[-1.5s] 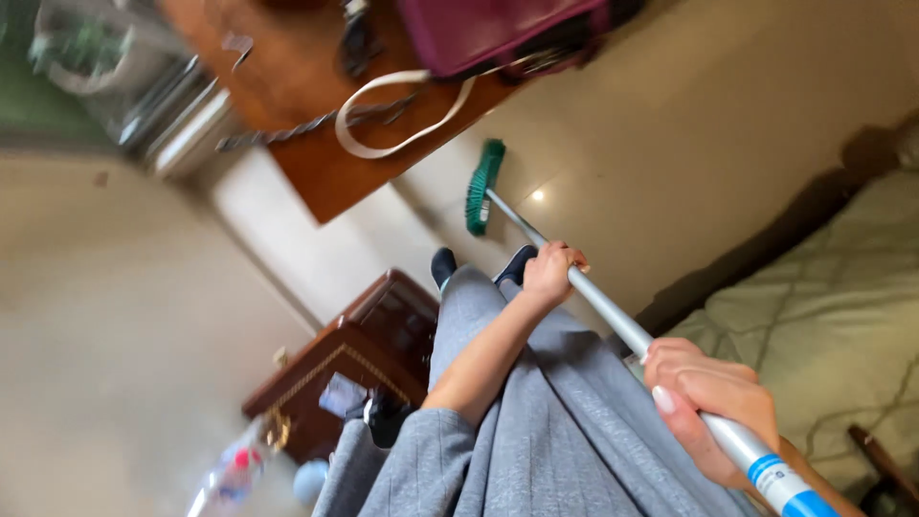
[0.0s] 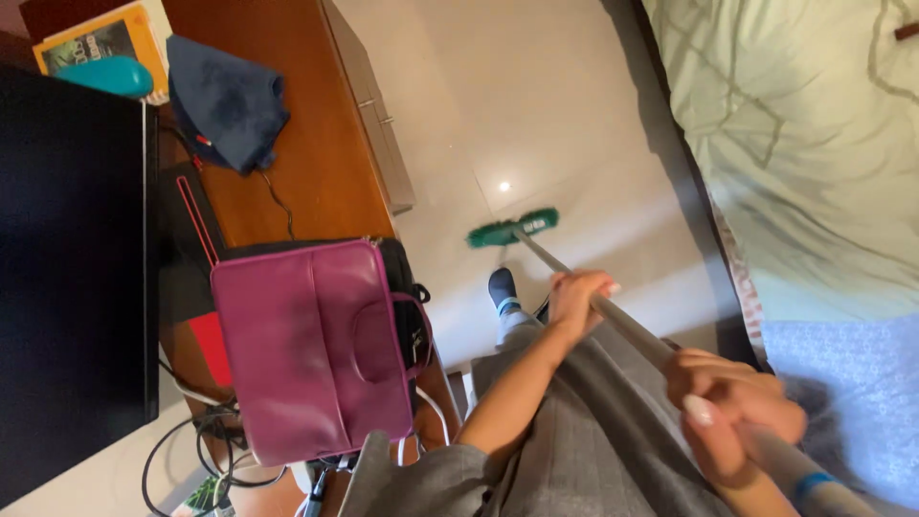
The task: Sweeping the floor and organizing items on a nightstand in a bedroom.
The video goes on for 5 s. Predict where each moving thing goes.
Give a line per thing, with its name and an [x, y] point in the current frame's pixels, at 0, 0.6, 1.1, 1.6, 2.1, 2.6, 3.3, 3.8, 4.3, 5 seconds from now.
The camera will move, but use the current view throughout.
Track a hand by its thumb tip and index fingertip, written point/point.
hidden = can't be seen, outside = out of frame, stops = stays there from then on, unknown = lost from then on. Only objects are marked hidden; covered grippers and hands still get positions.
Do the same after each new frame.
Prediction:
green broom with long silver handle: [554, 264] [531, 77] outside outside outside outside outside [640, 148] [650, 218] [651, 243]
left hand: [610, 289]/[610, 288] [574, 110]/[574, 115] outside outside outside outside [574, 5]/[575, 9] [585, 193]/[592, 195] [556, 206]/[568, 200] [614, 197]/[611, 196]
right hand: [693, 398]/[718, 424] [659, 110]/[691, 132] outside outside outside outside outside [678, 89]/[695, 117] [584, 177]/[567, 194] [594, 150]/[584, 166]

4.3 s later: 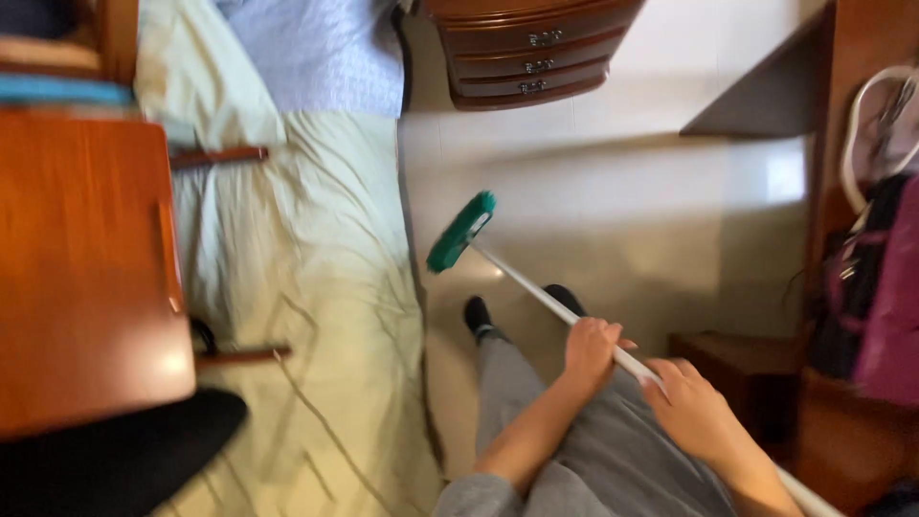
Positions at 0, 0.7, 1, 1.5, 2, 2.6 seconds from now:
green broom with long silver handle: [546, 299] [486, 237] [497, 232] [497, 240] [493, 225] [495, 199]
left hand: [632, 344]/[613, 342] [518, 298]/[519, 299] [536, 288]/[538, 287] [531, 277]/[532, 277] [533, 250]/[533, 250] [531, 198]/[529, 199]
right hand: [643, 387]/[650, 370] [536, 353]/[544, 339] [567, 344]/[571, 328] [582, 310]/[582, 294] [586, 284]/[583, 269] [590, 222]/[598, 216]

